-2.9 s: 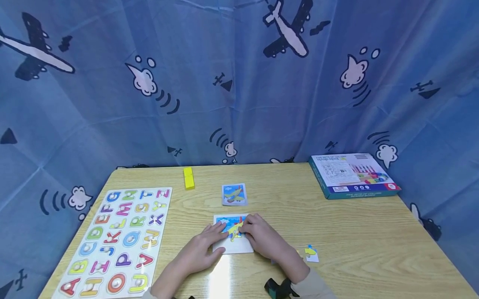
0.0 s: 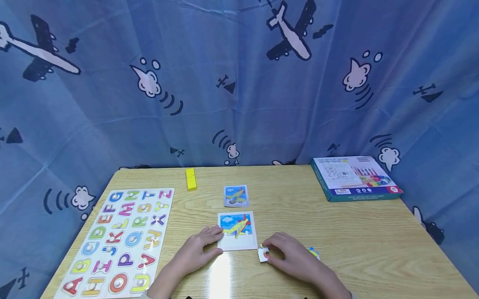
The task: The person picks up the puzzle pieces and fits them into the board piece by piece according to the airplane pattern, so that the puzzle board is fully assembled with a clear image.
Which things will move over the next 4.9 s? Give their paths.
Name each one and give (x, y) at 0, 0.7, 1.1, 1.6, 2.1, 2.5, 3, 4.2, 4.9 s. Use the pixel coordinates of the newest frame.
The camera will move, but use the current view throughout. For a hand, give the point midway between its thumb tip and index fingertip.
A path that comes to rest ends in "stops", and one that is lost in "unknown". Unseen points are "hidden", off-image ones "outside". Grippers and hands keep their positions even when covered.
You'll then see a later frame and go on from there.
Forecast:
white and red puzzle piece: (264, 254) (234, 242) (227, 240) stops
right hand: (271, 251) (243, 239) (236, 237) (235, 238) (234, 238) (234, 240) (235, 239) (291, 240) (302, 257)

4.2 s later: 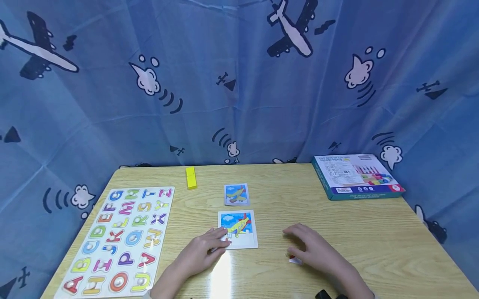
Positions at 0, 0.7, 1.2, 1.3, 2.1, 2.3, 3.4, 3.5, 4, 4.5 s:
yellow, red and white puzzle piece: (294, 259) (294, 255) (282, 246) (277, 244) (239, 237) stops
right hand: (291, 240) (303, 256) (290, 245) (285, 243) (250, 236) (248, 236) (246, 237) stops

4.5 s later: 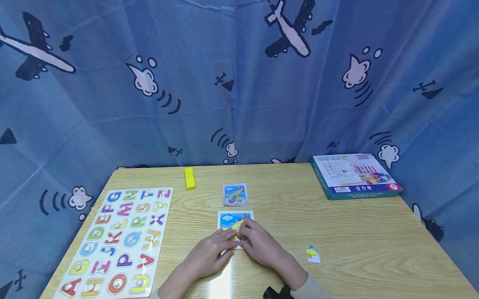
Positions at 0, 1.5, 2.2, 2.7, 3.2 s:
white, yellow and blue corner puzzle piece: (313, 254) (312, 254) (306, 250) (272, 242) hidden
right hand: (247, 240) (319, 255) (313, 250) (280, 244) unknown

